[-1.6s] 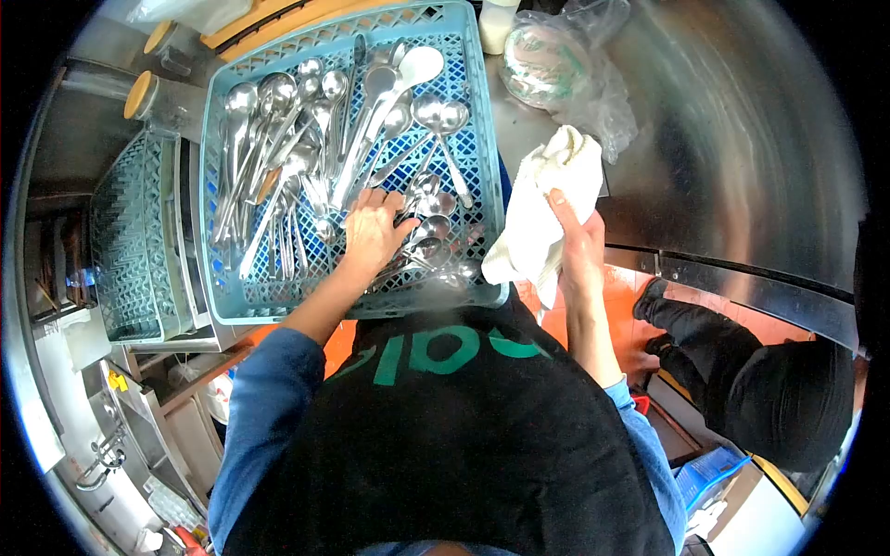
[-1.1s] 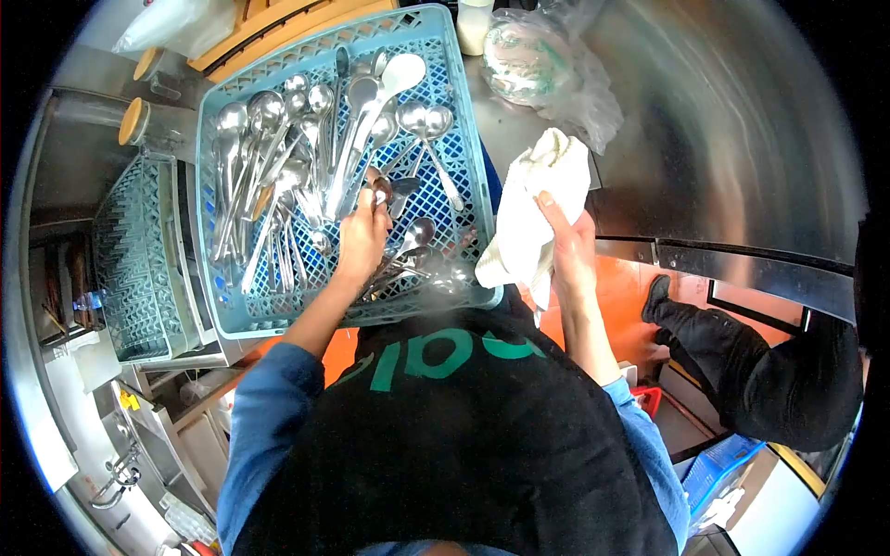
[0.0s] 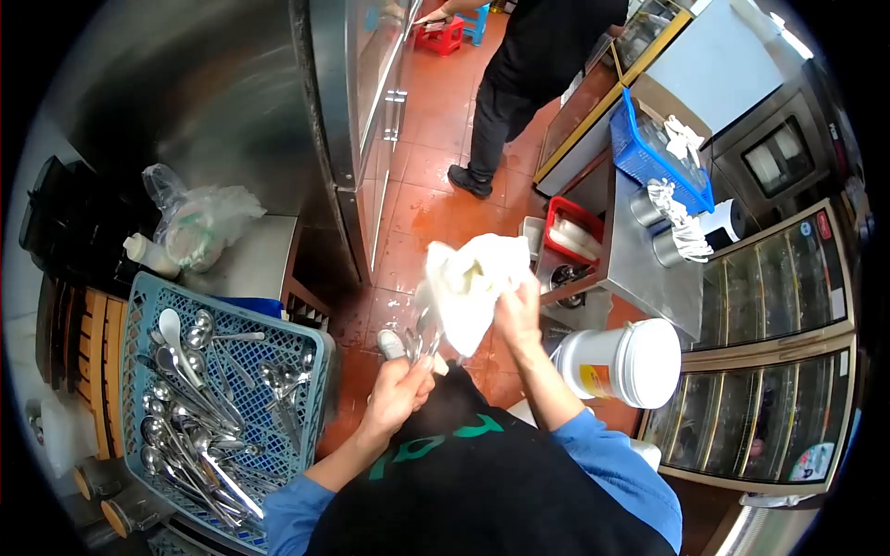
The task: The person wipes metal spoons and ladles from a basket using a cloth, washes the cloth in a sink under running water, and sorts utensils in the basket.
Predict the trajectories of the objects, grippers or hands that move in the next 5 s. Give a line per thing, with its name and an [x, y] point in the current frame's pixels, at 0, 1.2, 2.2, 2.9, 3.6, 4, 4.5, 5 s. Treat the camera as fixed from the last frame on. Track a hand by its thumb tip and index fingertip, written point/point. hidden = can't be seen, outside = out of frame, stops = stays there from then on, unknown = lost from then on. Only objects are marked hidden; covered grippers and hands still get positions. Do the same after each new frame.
white cloth: [473, 282] [456, 198] [267, 385] [260, 383] [314, 279] [353, 294] [280, 302] [292, 329]
bunch of metal spoons: [423, 341] [350, 235] [228, 421] [230, 408] [209, 445] hidden hidden hidden
bunch of metal spoons: hidden hidden hidden hidden [277, 408] [272, 393] [269, 370] [289, 370]
left hand: [427, 359]/[439, 377] [361, 248]/[376, 259] [219, 400]/[227, 385] [236, 395]/[250, 385] [218, 438]/[193, 443] [277, 406]/[267, 400] [271, 388]/[274, 382] [306, 374]/[312, 378]
right hand: [490, 275]/[480, 269] [473, 193]/[458, 199] [287, 413]/[284, 399] [280, 430]/[269, 409] [301, 263]/[305, 250] [352, 285]/[353, 263] [316, 359]/[301, 339] [329, 318]/[311, 296]

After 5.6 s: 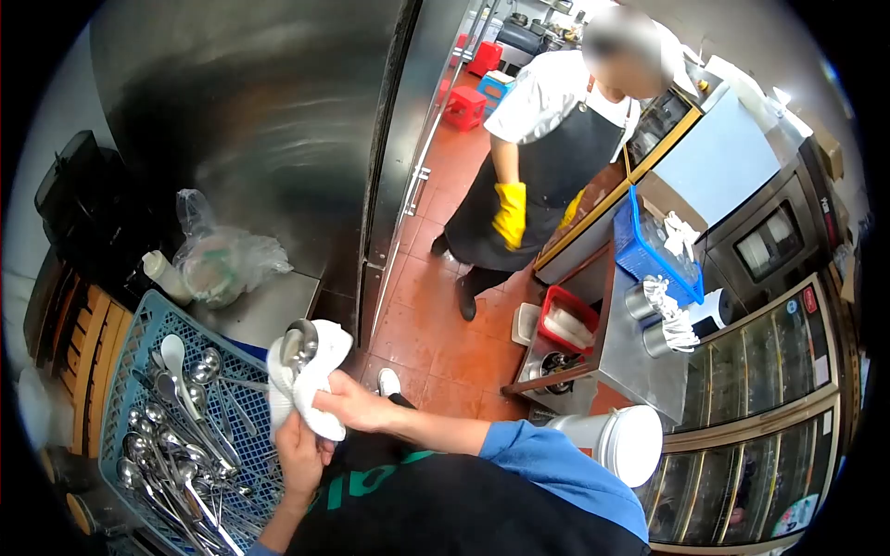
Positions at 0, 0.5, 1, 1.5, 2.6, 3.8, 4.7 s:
white cloth: [313, 378] [346, 320] [317, 369] [338, 386] [362, 375] [371, 385] [352, 400]
bunch of metal spoons: [298, 359] [312, 414] [291, 349] [291, 344] hidden hidden hidden
bunch of metal spoons: hidden hidden hidden [287, 460] [288, 442] [262, 452] [318, 415]
left hand: [306, 409]/[322, 421] [300, 418]/[319, 433] [303, 416]/[323, 424] [234, 440]/[235, 429] [291, 457]/[278, 447] [259, 461]/[257, 450] [320, 431]/[312, 430]
right hand: [311, 397]/[297, 400] [324, 356]/[317, 340] [300, 385]/[286, 378] [334, 398]/[325, 404] [382, 383]/[372, 383] [378, 391]/[378, 398] [350, 408]/[345, 401]

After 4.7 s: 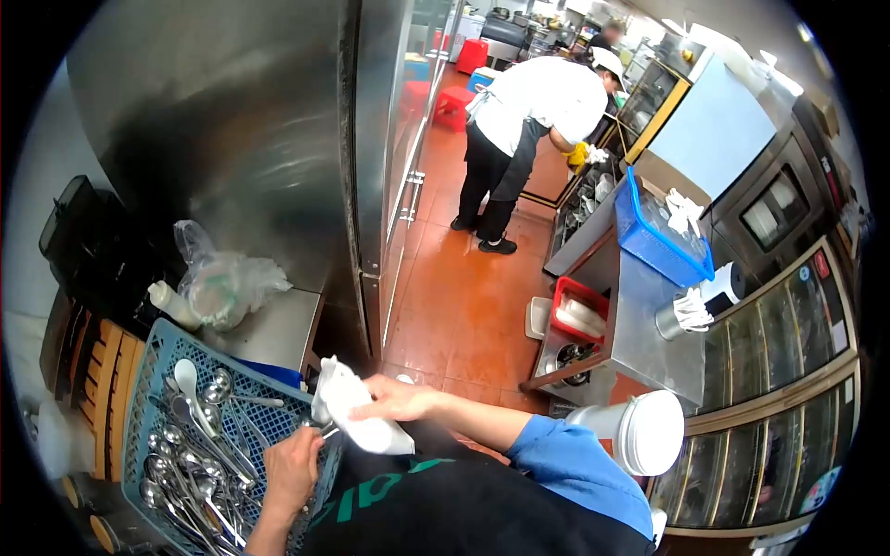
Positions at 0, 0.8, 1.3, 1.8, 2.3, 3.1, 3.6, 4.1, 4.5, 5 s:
white cloth: [355, 409] [297, 419] [300, 396] [311, 432] [359, 374] [364, 393] [373, 399] [334, 386] [465, 322] [570, 213]
bunch of metal spoons: [320, 425] [326, 447] [299, 434] [279, 431] [211, 459] hidden hidden hidden hidden hidden
pair of metal spoons: hidden hidden hidden hidden [287, 466] [298, 440] [269, 434] [330, 417] [433, 345] [516, 238]
left hand: [321, 440]/[314, 440] [314, 455]/[312, 438] [294, 444]/[298, 454] [287, 456]/[291, 460] [213, 471]/[202, 474] [305, 465]/[297, 464] [277, 455]/[278, 461] [332, 441]/[344, 451] [433, 361]/[434, 364] [519, 262]/[519, 272]
right hand: [352, 416]/[348, 411] [341, 430]/[332, 414] [298, 402]/[295, 406] [301, 422]/[290, 420] [383, 365]/[366, 361] [371, 382]/[353, 375] [373, 387]/[359, 385] [354, 408]/[338, 383] [461, 329]/[451, 311] [559, 250]/[551, 240]

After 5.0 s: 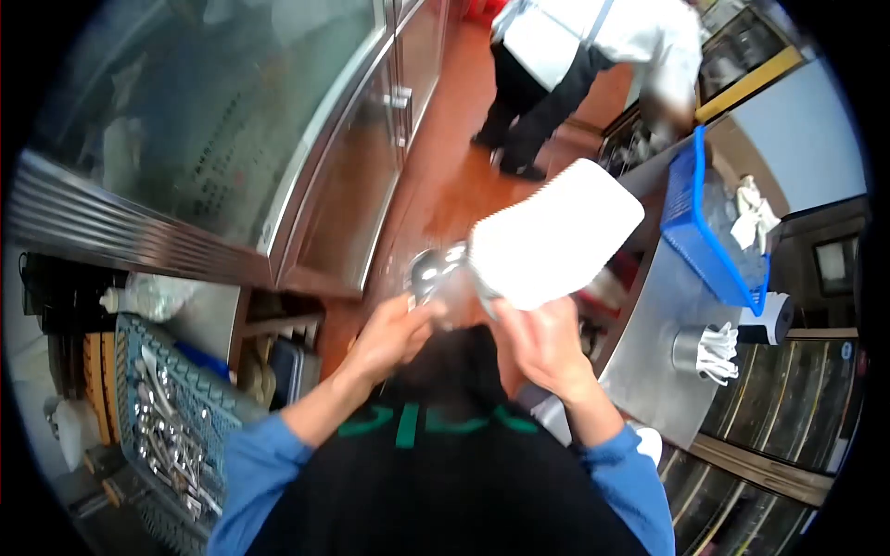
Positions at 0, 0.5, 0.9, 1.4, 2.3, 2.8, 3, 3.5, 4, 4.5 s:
white cloth: [551, 239] [463, 141] [537, 63] [451, 189] [280, 430] [382, 212] [449, 153] [434, 148] [454, 136] [464, 75]
pair of metal spoons: [434, 272] [421, 152] [487, 76] [436, 162] [205, 447] hidden hidden hidden hidden hidden
left hand: [435, 310]/[429, 329] [499, 184]/[489, 187] [476, 91]/[477, 106] [456, 188]/[466, 193] [220, 454]/[221, 457] [299, 238]/[360, 230] [426, 142]/[472, 148] [436, 130]/[437, 131] [465, 123]/[448, 127] [461, 64]/[459, 65]
right hand: [499, 317]/[495, 287] [504, 184]/[486, 159] [569, 55]/[568, 52] [438, 171]/[436, 183] [265, 401]/[257, 396] [392, 270]/[385, 224] [439, 228]/[435, 188] [461, 131]/[468, 113] [503, 42]/[495, 46] [548, 21]/[527, 32]

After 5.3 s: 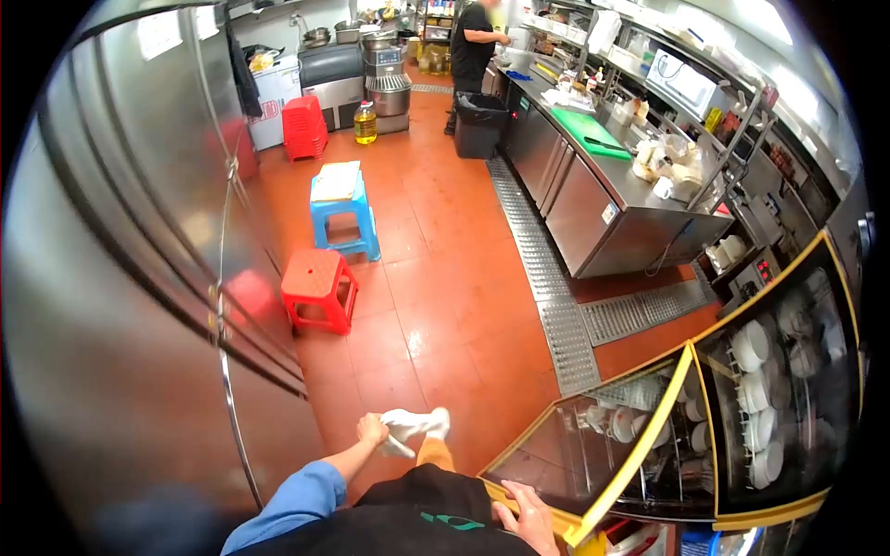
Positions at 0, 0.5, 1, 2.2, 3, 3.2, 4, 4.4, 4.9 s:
white cloth: [403, 428] [321, 343] [345, 218] [427, 64] [427, 49] [431, 45] [432, 36] [422, 35] [397, 31]
left hand: [382, 426]/[386, 421] [323, 352]/[317, 354] [342, 222]/[339, 223] [422, 71]/[423, 72] [428, 48]/[428, 52] [428, 44]/[430, 47] [432, 34]/[435, 37] [420, 33]/[425, 35] [399, 31]/[400, 32]
right hand: [495, 506]/[508, 483] [444, 124]/[451, 136] [402, 36]/[402, 41] [427, 67]/[426, 60] [430, 49]/[429, 48] [439, 43]/[435, 45] [432, 35]/[430, 36] [424, 32]/[423, 34] [397, 28]/[396, 28]

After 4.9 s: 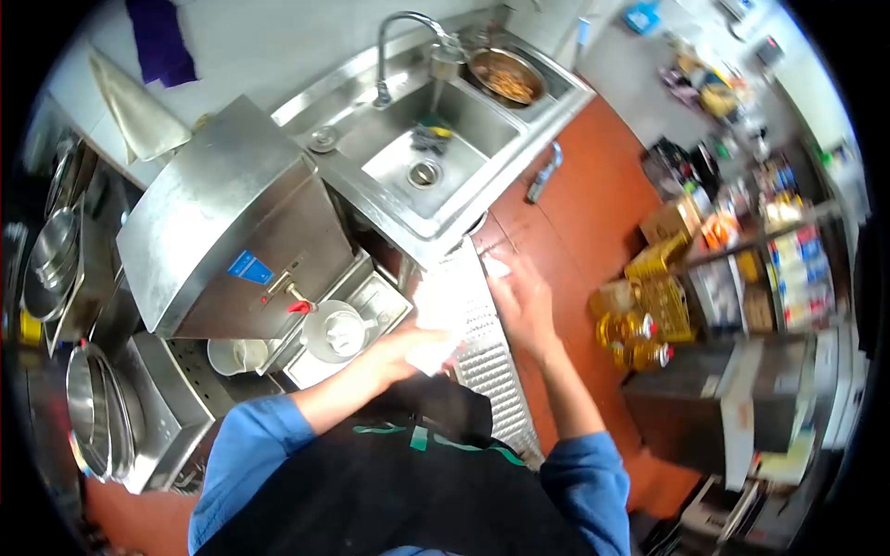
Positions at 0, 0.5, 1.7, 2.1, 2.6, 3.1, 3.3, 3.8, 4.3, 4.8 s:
white cloth: [439, 314] [414, 209] [436, 143] [449, 138] [463, 154] [475, 137] [487, 117] [468, 122] [462, 115] [460, 139]
left hand: [442, 334]/[454, 333] [386, 207]/[414, 201] [439, 129]/[434, 143] [427, 160]/[427, 158] [459, 131]/[458, 137] [470, 131]/[457, 139] [497, 102]/[485, 103] [474, 113]/[460, 118] [463, 125]/[459, 131] [449, 135]/[444, 151]
right hand: [493, 275]/[494, 266] [424, 113]/[434, 112] [456, 163]/[436, 159] [464, 147]/[458, 146] [485, 136]/[481, 140] [472, 124]/[455, 130] [474, 119]/[452, 126] [460, 117]/[443, 128] [449, 93]/[446, 102] [448, 117]/[450, 136]

